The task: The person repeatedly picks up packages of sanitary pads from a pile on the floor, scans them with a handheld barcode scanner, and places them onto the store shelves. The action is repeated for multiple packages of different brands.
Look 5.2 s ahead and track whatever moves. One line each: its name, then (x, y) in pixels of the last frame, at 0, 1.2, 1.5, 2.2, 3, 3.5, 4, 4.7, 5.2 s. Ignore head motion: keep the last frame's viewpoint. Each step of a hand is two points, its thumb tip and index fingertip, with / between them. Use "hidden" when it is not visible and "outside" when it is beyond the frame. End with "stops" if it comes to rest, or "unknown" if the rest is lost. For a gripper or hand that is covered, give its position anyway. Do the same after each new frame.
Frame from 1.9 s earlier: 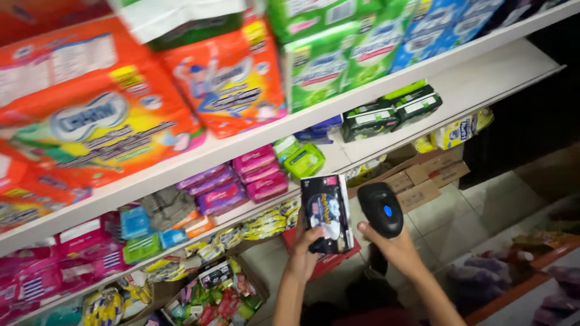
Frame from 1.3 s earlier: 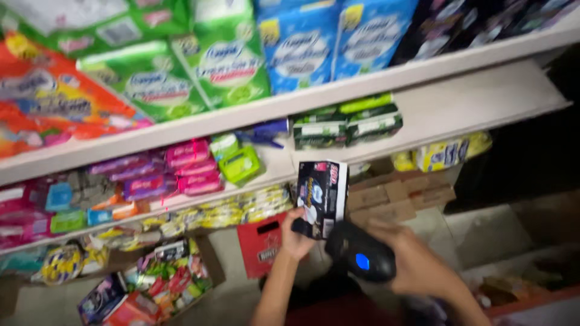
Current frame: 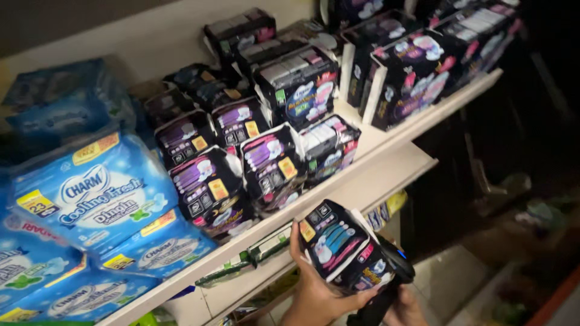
black handheld barcode scanner: (391, 270) (293, 53) (262, 58) (352, 215) outside outside outside outside outside
black sanitary pad pack: (344, 249) (229, 106) (204, 106) (207, 132) hidden hidden hidden hidden hidden
left hand: (374, 295)/(298, 223) (220, 125)/(174, 97) (185, 115)/(151, 93) outside outside outside outside outside outside
right hand: (405, 288)/(374, 263) (294, 101)/(289, 84) (263, 108)/(260, 91) (335, 264)/(321, 220) outside outside outside outside outside

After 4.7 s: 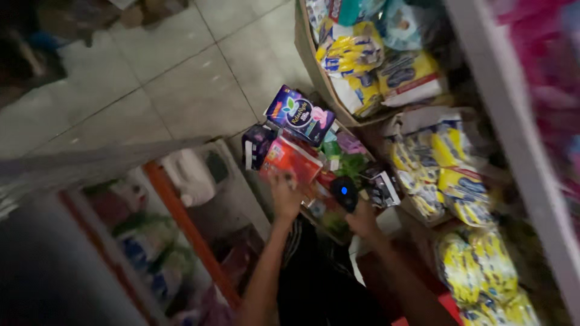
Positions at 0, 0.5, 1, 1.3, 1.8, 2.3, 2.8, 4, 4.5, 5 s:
black handheld barcode scanner: (344, 193) (359, 155) (351, 189) (339, 200) (339, 200) (339, 200) hidden hidden hidden hidden
large purple RelaxNight pad pack: (300, 115) (319, 142) (305, 151) (296, 163) (360, 306) outside (460, 316) (397, 278) (380, 244) (355, 234)
left hand: (297, 183)/(289, 175) (305, 138)/(274, 128) (293, 157)/(284, 150) (283, 172)/(271, 159) (331, 307)/(320, 242) outside outside/(446, 283) (400, 274)/(404, 266) (368, 237)/(377, 235) (337, 234)/(351, 231)
right hand: (346, 212)/(341, 197) (345, 172)/(348, 164) (340, 201)/(354, 185) (340, 200)/(353, 188) (396, 272)/(378, 253) outside (560, 291)/outside outside outside outside

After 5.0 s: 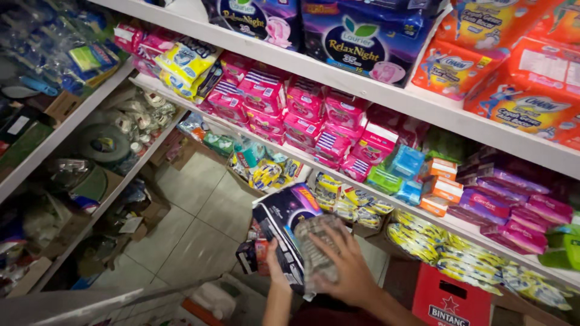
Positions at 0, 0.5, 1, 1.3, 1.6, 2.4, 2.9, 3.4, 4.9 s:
large purple RelaxNight pad pack: (292, 234) (296, 231) (315, 236) (333, 245) (315, 231) (320, 247) (346, 239) (367, 261) (380, 280)
grey checked cloth: (319, 250) (321, 250) (347, 254) (355, 208) (370, 256) (353, 224) (377, 244) (378, 212) (379, 224)
left hand: (274, 240)/(286, 233) (277, 231)/(291, 228) (304, 228)/(318, 228) (328, 239)/(327, 230) (291, 219)/(304, 217) (306, 236)/(314, 235) (351, 229)/(311, 203) (345, 240)/(355, 243) (385, 277)/(360, 237)
right hand: (313, 278)/(311, 236) (322, 283)/(309, 247) (339, 273)/(345, 236) (355, 204)/(346, 212) (361, 237)/(356, 232) (347, 232)/(344, 228) (382, 228)/(354, 228) (374, 230)/(385, 205) (386, 235)/(378, 222)

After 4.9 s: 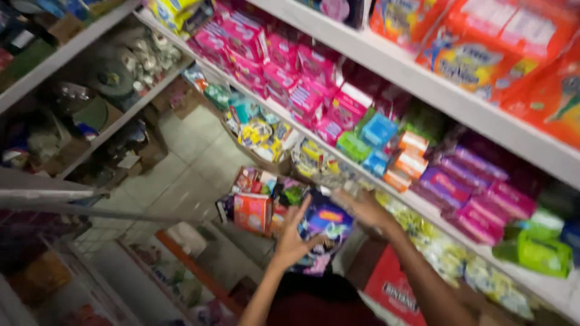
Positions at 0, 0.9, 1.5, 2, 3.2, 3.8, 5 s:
black handheld barcode scanner: (280, 193) (280, 193) (280, 193) (280, 193) (272, 184) (285, 204) (377, 187)
large purple RelaxNight pad pack: (319, 234) (254, 191) (216, 225) (243, 217) (238, 190) (221, 168) (310, 169)
grey checked cloth: (343, 188) (398, 156) stops
left hand: (325, 233)/(308, 190) (245, 186)/(232, 180) (207, 225)/(212, 220) (240, 216)/(245, 215) (220, 199)/(228, 196) (200, 173)/(212, 170) (237, 164)/(255, 149)
right hand: (339, 195)/(339, 184) (366, 155)/(403, 120) (231, 217)/(235, 215) (288, 203)/(294, 200) (273, 199)/(275, 196) (279, 225)/(281, 219) (352, 198)/(349, 187)

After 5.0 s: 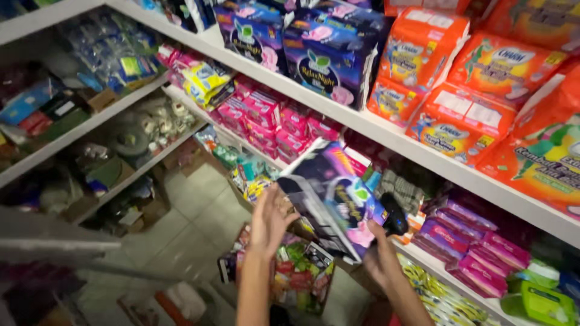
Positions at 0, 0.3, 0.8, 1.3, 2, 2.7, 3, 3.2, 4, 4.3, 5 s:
black handheld barcode scanner: (392, 215) (407, 203) (354, 157) (237, 91) outside outside outside outside outside outside outside
large purple RelaxNight pad pack: (333, 199) (327, 209) (259, 150) (144, 37) outside outside outside outside outside stops
small purple RelaxNight pad pack: hidden hidden outside outside outside outside (333, 6) (336, 6) outside outside outside
left hand: (274, 192)/(286, 182) (288, 208)/(270, 184) (235, 158)/(224, 138) (171, 57)/(169, 55) outside outside outside outside (298, 11)/outside (269, 14)/outside (163, 0)/outside
right hand: (371, 225)/(365, 217) (367, 221)/(375, 206) (317, 182)/(337, 157) (227, 118)/(248, 77) outside outside (357, 8)/outside (350, 17)/outside outside outside (276, 9)/outside

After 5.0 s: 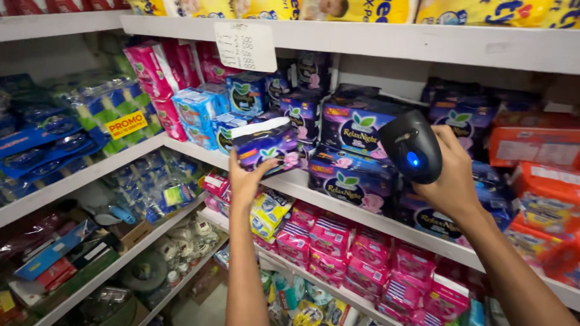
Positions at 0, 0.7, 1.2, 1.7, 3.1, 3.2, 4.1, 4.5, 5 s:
black handheld barcode scanner: (411, 148) (365, 167) (326, 186) (319, 200) outside outside outside outside outside
small purple RelaxNight pad pack: (266, 147) (289, 162) (293, 161) (293, 163) hidden hidden hidden hidden hidden
left hand: (275, 159)/(252, 142) (282, 170)/(266, 156) (293, 175)/(272, 155) (298, 183)/(283, 172) outside outside outside outside outside
right hand: (414, 170)/(415, 136) (375, 184)/(369, 154) (344, 211)/(343, 184) (334, 221)/(333, 198) outside outside outside outside outside

